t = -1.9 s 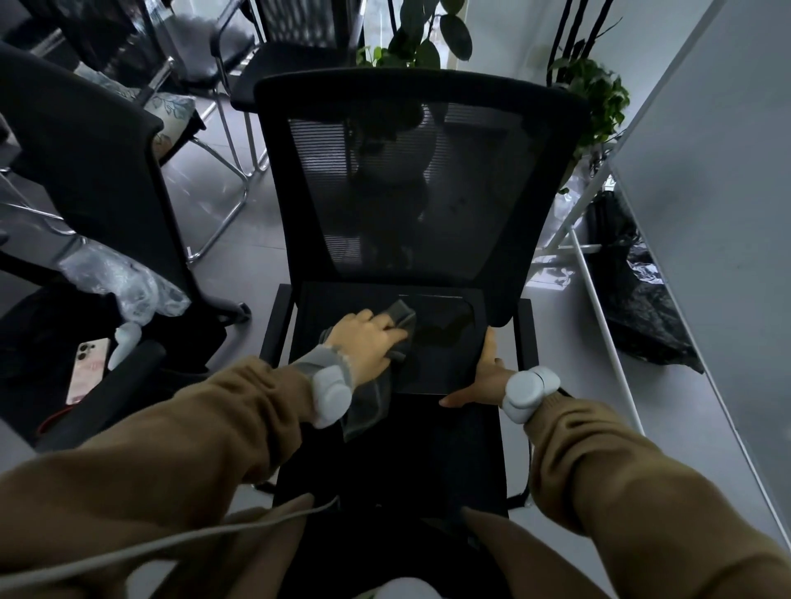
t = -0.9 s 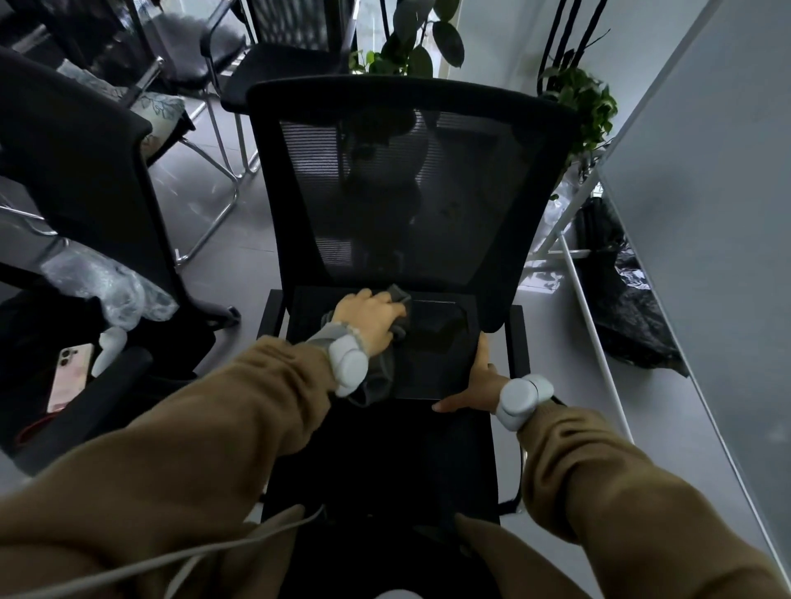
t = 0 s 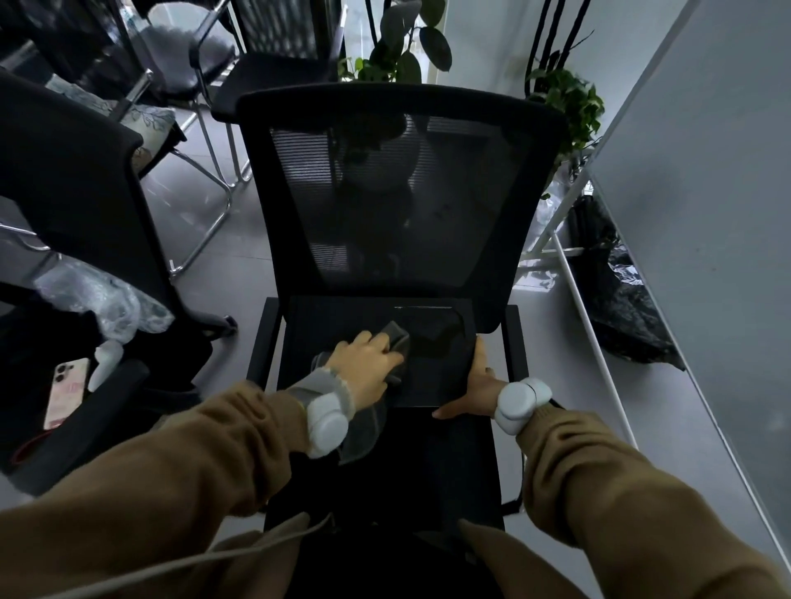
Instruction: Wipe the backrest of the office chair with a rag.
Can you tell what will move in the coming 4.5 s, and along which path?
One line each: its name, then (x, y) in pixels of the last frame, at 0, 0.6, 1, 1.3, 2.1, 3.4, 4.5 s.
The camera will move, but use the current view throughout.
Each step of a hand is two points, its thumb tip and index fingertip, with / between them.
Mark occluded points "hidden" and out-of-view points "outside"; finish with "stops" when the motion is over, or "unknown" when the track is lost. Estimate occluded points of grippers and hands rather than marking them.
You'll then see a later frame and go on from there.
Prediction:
dark gray rag: (373, 385) (374, 399) (386, 341) (388, 325) (360, 411) (376, 380) (398, 325)
left hand: (383, 377)/(398, 354) (383, 387)/(396, 368) (391, 328)/(399, 315) (392, 308)/(397, 294) (380, 405)/(405, 384) (391, 375)/(417, 353) (405, 312)/(416, 292)

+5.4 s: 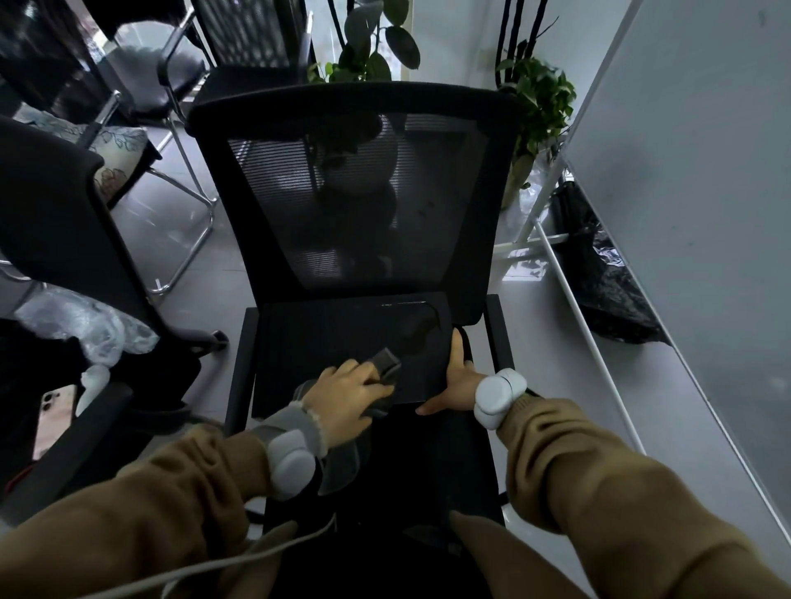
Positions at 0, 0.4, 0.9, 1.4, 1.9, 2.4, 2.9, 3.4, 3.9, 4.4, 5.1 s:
dark gray rag: (353, 416) (363, 385) (378, 322) (368, 371) (364, 402) (380, 324) (377, 355) (366, 414) (383, 332) (383, 351) (384, 376)
left hand: (373, 411)/(396, 380) (378, 375)/(398, 351) (384, 305)/(394, 283) (378, 367)/(397, 336) (374, 388)/(397, 371) (382, 305)/(393, 291) (387, 341)/(400, 317) (381, 405)/(405, 382) (385, 315)/(400, 303) (391, 334)/(411, 318) (395, 359)/(413, 345)

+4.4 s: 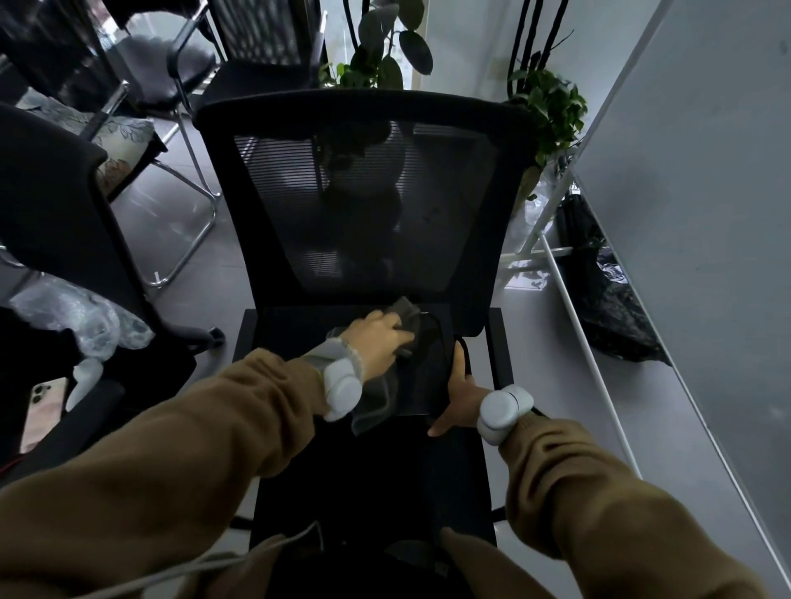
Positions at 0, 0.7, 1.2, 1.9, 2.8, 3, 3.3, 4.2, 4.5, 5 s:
dark gray rag: (383, 364) (383, 391) (398, 334) (371, 420) (407, 330) (401, 346) (391, 396) (402, 343) (407, 332) (381, 406)
left hand: (392, 348)/(413, 332) (395, 374)/(414, 360) (400, 309)/(416, 292) (386, 415)/(414, 396) (409, 310)/(424, 294) (408, 326)/(424, 309) (403, 384)/(425, 366) (410, 318)/(425, 308) (409, 310)/(420, 287) (394, 401)/(418, 380)

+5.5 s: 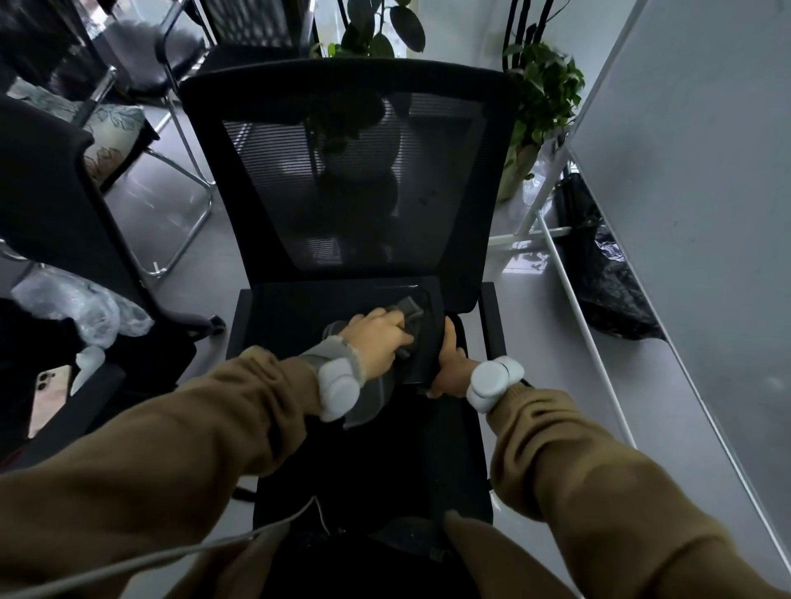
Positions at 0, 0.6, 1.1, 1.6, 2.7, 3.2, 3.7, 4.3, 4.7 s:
dark gray rag: (381, 359) (397, 308) (380, 363) (372, 380) (400, 332) (376, 392) (391, 346) (400, 326) (389, 384)
left hand: (393, 346)/(413, 338) (398, 284)/(410, 277) (393, 348)/(420, 338) (387, 368)/(413, 360) (404, 317)/(421, 307) (394, 386)/(421, 378) (408, 327)/(429, 318) (415, 314)/(422, 280) (406, 379)/(434, 367)
right hand: (431, 392)/(449, 317) (434, 386)/(443, 349) (436, 392)/(446, 352) (436, 392)/(449, 349) (436, 389)/(448, 351) stops

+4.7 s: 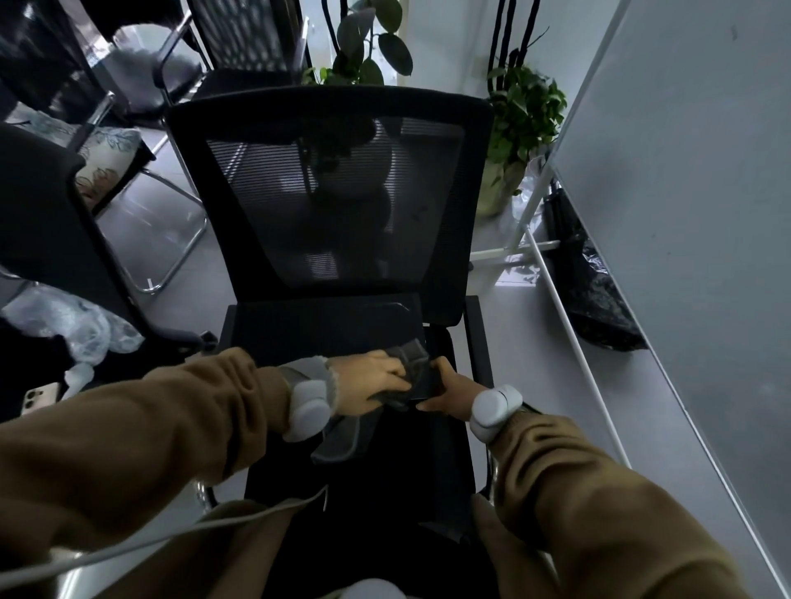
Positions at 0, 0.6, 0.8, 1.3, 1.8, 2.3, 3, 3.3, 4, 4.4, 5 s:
dark gray rag: (370, 398) (382, 352) (388, 325) (392, 336) (389, 389) (328, 404) (402, 397) (368, 405) (314, 370) (404, 341) (335, 323)
left hand: (386, 392)/(414, 380) (396, 328)/(414, 315) (400, 299)/(412, 286) (403, 316)/(421, 301) (397, 393)/(430, 377) (340, 410)/(376, 392) (414, 402)/(447, 386) (374, 416)/(411, 399) (325, 351)/(342, 312) (410, 315)/(426, 301) (335, 302)/(349, 280)
right hand: (418, 405)/(427, 368) (419, 399)/(427, 364) (419, 399)/(426, 363) (417, 401)/(427, 364) (425, 405)/(424, 372) (426, 403)/(425, 362) (449, 408)/(436, 385) (445, 410)/(425, 360) (419, 408)/(423, 367) stops

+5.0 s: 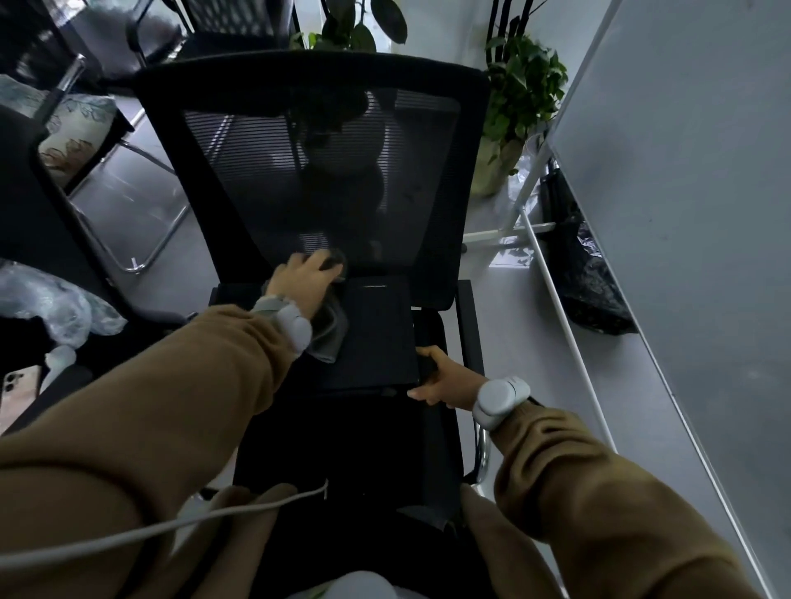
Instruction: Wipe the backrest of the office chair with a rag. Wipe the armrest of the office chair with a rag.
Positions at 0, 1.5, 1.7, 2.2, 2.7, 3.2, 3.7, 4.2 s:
dark gray rag: (321, 309) (346, 330) (295, 337) (210, 376) (231, 315) (215, 373) (224, 385) (407, 366)
left hand: (322, 287)/(337, 264) (357, 290)/(358, 283) (308, 297)/(306, 291) (231, 338)/(239, 328) (228, 276)/(238, 257) (217, 366)/(240, 335) (241, 372)/(276, 353) (403, 382)/(434, 355)
right hand: (409, 392)/(413, 350) (416, 398)/(413, 348) (421, 402)/(415, 350) (413, 394)/(414, 351) (412, 393)/(414, 352) (408, 394)/(412, 355) (417, 401)/(414, 352) (442, 402)/(425, 382)

